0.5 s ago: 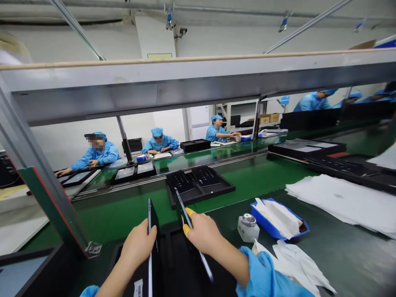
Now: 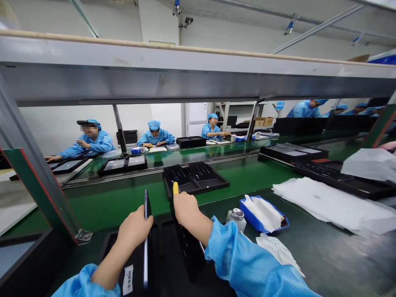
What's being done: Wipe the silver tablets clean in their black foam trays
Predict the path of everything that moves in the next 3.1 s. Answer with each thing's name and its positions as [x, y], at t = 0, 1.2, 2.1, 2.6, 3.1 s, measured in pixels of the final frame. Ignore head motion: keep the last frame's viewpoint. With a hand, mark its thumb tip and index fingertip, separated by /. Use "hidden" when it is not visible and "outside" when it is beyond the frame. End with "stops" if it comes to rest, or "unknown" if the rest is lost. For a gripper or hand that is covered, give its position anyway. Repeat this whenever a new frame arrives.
silver tablet: [147, 241] [162, 235] [144, 242] stops
silver tablet: [187, 241] [184, 226] [185, 238] [195, 239] [195, 243]
left hand: [150, 214]/[148, 213] [170, 214]/[166, 208] [152, 208]/[150, 195] [152, 208]/[149, 196] [145, 208]/[140, 193]
right hand: [179, 206]/[176, 199] [183, 216]/[181, 212] [184, 213]/[181, 210] [193, 215]/[188, 211] [193, 217]/[188, 214]

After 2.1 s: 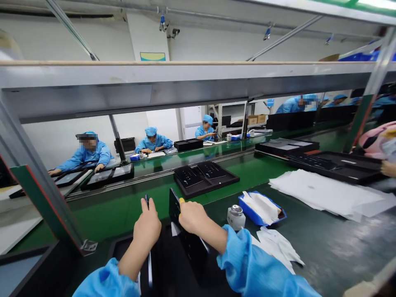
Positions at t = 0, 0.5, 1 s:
silver tablet: [187, 237] [197, 238] [197, 240]
left hand: [155, 212]/[151, 200] [154, 211]/[151, 201] [148, 212]/[142, 198]
right hand: [185, 214]/[182, 211] [193, 215]/[189, 211] [193, 217]/[189, 214]

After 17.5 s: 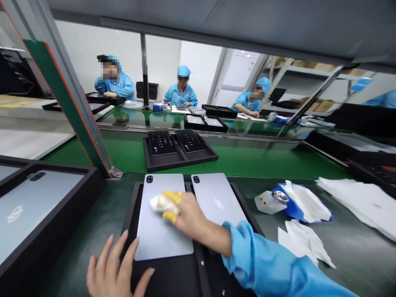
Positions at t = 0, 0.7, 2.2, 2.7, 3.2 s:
silver tablet: [219, 205] [219, 205] [219, 205] [223, 212] [255, 199]
wadded white wiping cloth: [163, 205] [174, 205] [323, 256] stops
left hand: [143, 257]/[142, 235] [140, 243]/[138, 224] unknown
right hand: [162, 223]/[160, 203] [174, 218]/[172, 199] [228, 226]/[224, 205] [195, 228]/[192, 200] [253, 208]/[242, 180]

